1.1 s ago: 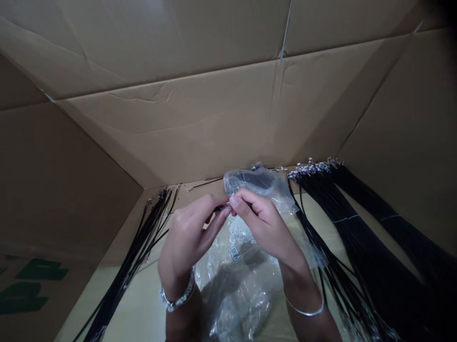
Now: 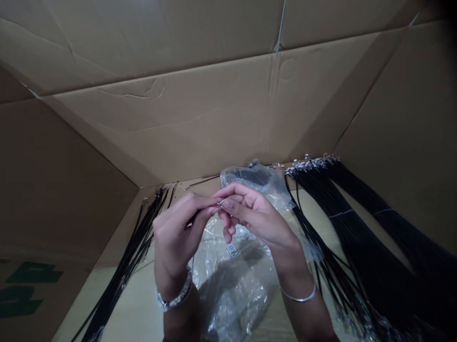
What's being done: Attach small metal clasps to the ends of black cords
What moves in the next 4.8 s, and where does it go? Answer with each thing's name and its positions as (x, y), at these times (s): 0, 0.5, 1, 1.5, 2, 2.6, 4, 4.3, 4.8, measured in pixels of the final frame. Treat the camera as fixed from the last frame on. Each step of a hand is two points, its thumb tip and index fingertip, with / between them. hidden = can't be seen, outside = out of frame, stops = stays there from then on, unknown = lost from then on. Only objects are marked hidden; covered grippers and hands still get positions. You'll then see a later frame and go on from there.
black cord with red and metal tips: (218, 203) (219, 203) (224, 205) (225, 210) (226, 205) (227, 209) stops
small black sleeve cap: hidden hidden hidden (237, 219) (238, 213) (241, 204) (233, 206) stops
left hand: (217, 206)/(221, 208) (220, 206)/(222, 207) (226, 211)/(227, 211) (229, 216)/(230, 213) (222, 210)/(227, 209) (225, 210)/(226, 213) (224, 209)/(230, 212) stops
right hand: (221, 204)/(214, 200) (233, 194)/(233, 209) (225, 214)/(231, 220) (231, 209)/(240, 225) (231, 199)/(237, 220) (239, 195)/(240, 203) (233, 204)/(234, 200) (232, 204)/(235, 201) (232, 208)/(235, 205)

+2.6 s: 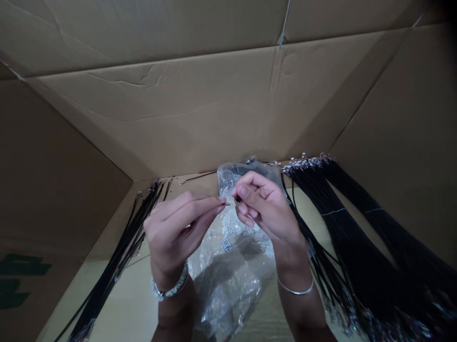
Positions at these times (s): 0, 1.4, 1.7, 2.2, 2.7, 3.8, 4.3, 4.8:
black cord with red and metal tips: (224, 203) (224, 203) (225, 205) (224, 206) (222, 202) (224, 204) (227, 205) (214, 211)
small black sleeve cap: (238, 199) (230, 200) (230, 202) (230, 204) hidden (230, 202) (232, 204) (231, 208)
left hand: (222, 205)/(223, 207) (221, 203)/(227, 206) (221, 205)/(228, 206) (220, 206)/(228, 208) (219, 205)/(226, 205) (229, 208)/(222, 211) (230, 208)/(224, 211) (233, 212)/(230, 196)
right hand: (236, 190)/(237, 197) (230, 198)/(231, 194) (229, 198)/(232, 196) (229, 202)/(232, 199) (225, 202)/(231, 203) (232, 194)/(237, 203) (231, 207)/(235, 205) (234, 199)/(235, 210)

